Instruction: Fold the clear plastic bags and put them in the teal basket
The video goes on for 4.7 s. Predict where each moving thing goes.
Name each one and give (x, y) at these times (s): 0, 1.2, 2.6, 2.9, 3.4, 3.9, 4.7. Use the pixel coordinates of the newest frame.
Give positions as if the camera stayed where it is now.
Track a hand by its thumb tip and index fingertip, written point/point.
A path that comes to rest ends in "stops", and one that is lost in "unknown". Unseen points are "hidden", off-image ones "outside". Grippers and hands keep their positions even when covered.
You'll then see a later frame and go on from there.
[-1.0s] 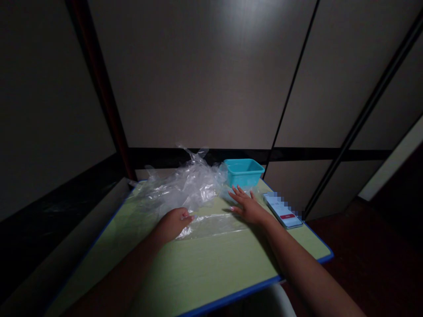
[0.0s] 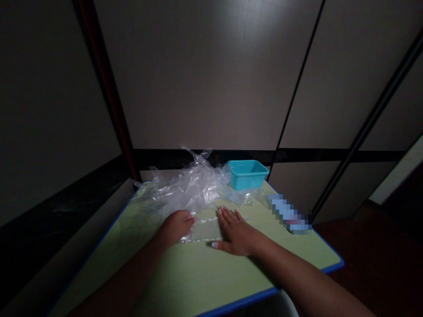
clear plastic bag: (211, 230) (209, 228) (209, 227) (209, 226) (213, 227) (222, 225) (223, 228)
left hand: (196, 219)/(191, 226) (202, 222)/(194, 227) (203, 217)/(201, 214) (205, 217)/(202, 215) (202, 206)/(205, 216) (196, 201)/(206, 217) (194, 199)/(203, 215)

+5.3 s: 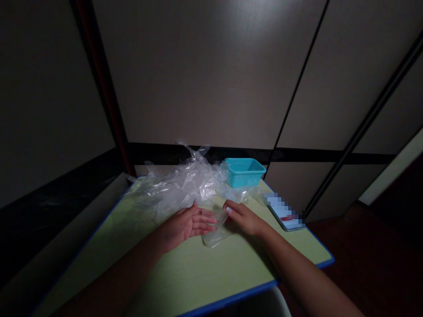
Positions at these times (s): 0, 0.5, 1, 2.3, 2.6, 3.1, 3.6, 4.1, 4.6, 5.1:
clear plastic bag: (216, 230) (216, 231) (216, 227) (219, 227) (220, 227) (221, 225) (219, 223) (219, 220) stops
left hand: (200, 201)/(213, 216) (205, 204)/(215, 216) (209, 226)/(208, 205) (209, 232)/(211, 218) (209, 233)/(211, 219) (210, 231)/(212, 219) (211, 231)/(212, 219) (210, 230)/(212, 218) stops
right hand: (226, 210)/(226, 217) (222, 216)/(229, 227) (225, 214)/(230, 225) (230, 213)/(232, 214) (235, 219)/(233, 211) (237, 212)/(232, 207) (231, 207)/(229, 203) (230, 205)/(227, 201) (252, 187)/(249, 182) (289, 190)/(281, 193)

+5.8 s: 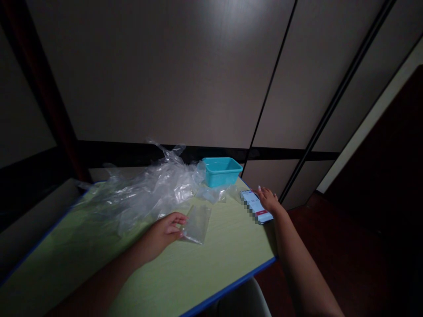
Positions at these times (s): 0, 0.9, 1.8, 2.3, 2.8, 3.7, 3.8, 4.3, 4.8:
right hand: (257, 189)/(253, 191) (247, 189)/(245, 184) (247, 190)/(243, 188) (256, 186)/(250, 185) (208, 195)/(210, 199) (208, 217)/(211, 215) (208, 216)/(209, 212) (207, 211)/(205, 201) (208, 210)/(206, 201)

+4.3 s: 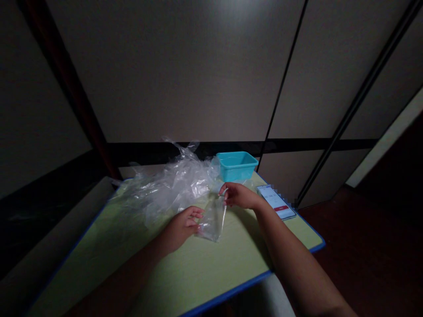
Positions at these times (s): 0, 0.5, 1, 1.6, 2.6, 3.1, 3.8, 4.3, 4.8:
right hand: (223, 205)/(221, 196) (224, 204)/(222, 195) (225, 203)/(221, 198) (221, 206)/(223, 202) (222, 201)/(223, 202) (222, 204)/(225, 205) (222, 200)/(224, 203) stops

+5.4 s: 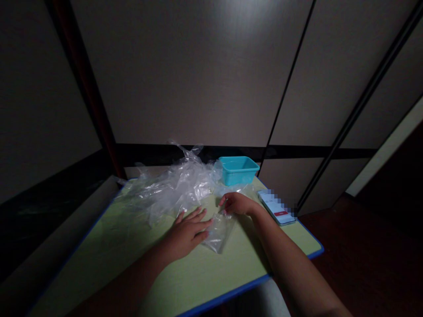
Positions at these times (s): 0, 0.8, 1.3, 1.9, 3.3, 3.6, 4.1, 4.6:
left hand: (207, 233)/(215, 220) (207, 233)/(211, 214) (217, 265)/(230, 237) (216, 272)/(229, 238) (220, 273)/(230, 240) unknown
right hand: (225, 215)/(221, 208) (219, 213)/(217, 209) (218, 212)/(216, 210) (226, 212)/(230, 209) (224, 211)/(225, 204) (225, 211)/(224, 205) (218, 212)/(220, 206) (219, 213)/(217, 207)

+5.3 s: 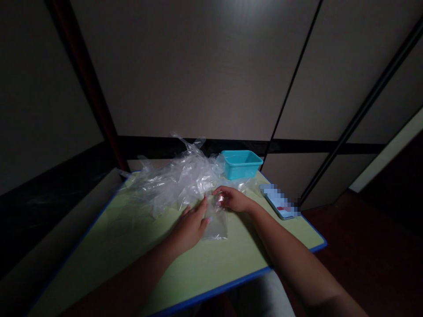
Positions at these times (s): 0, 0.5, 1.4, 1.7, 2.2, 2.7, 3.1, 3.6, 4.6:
clear plastic bag: (216, 221) (216, 221) (217, 220) (217, 221) (214, 222) (213, 224) (211, 224) (215, 224) (217, 230)
left hand: (207, 218)/(208, 195) (208, 220)/(212, 205) (212, 233)/(214, 204) (213, 229)/(216, 204) (203, 216)/(202, 202) (195, 209)/(200, 198) (201, 213)/(201, 200) (205, 225)/(209, 211) (209, 249)/(213, 214)
right hand: (218, 205)/(214, 197) (217, 201)/(217, 193) (216, 202)/(213, 196) (214, 203)/(209, 196) (215, 203)/(210, 187) (204, 230)/(196, 204) (208, 213)/(203, 197) (219, 201)/(220, 199) (219, 209)/(221, 209)

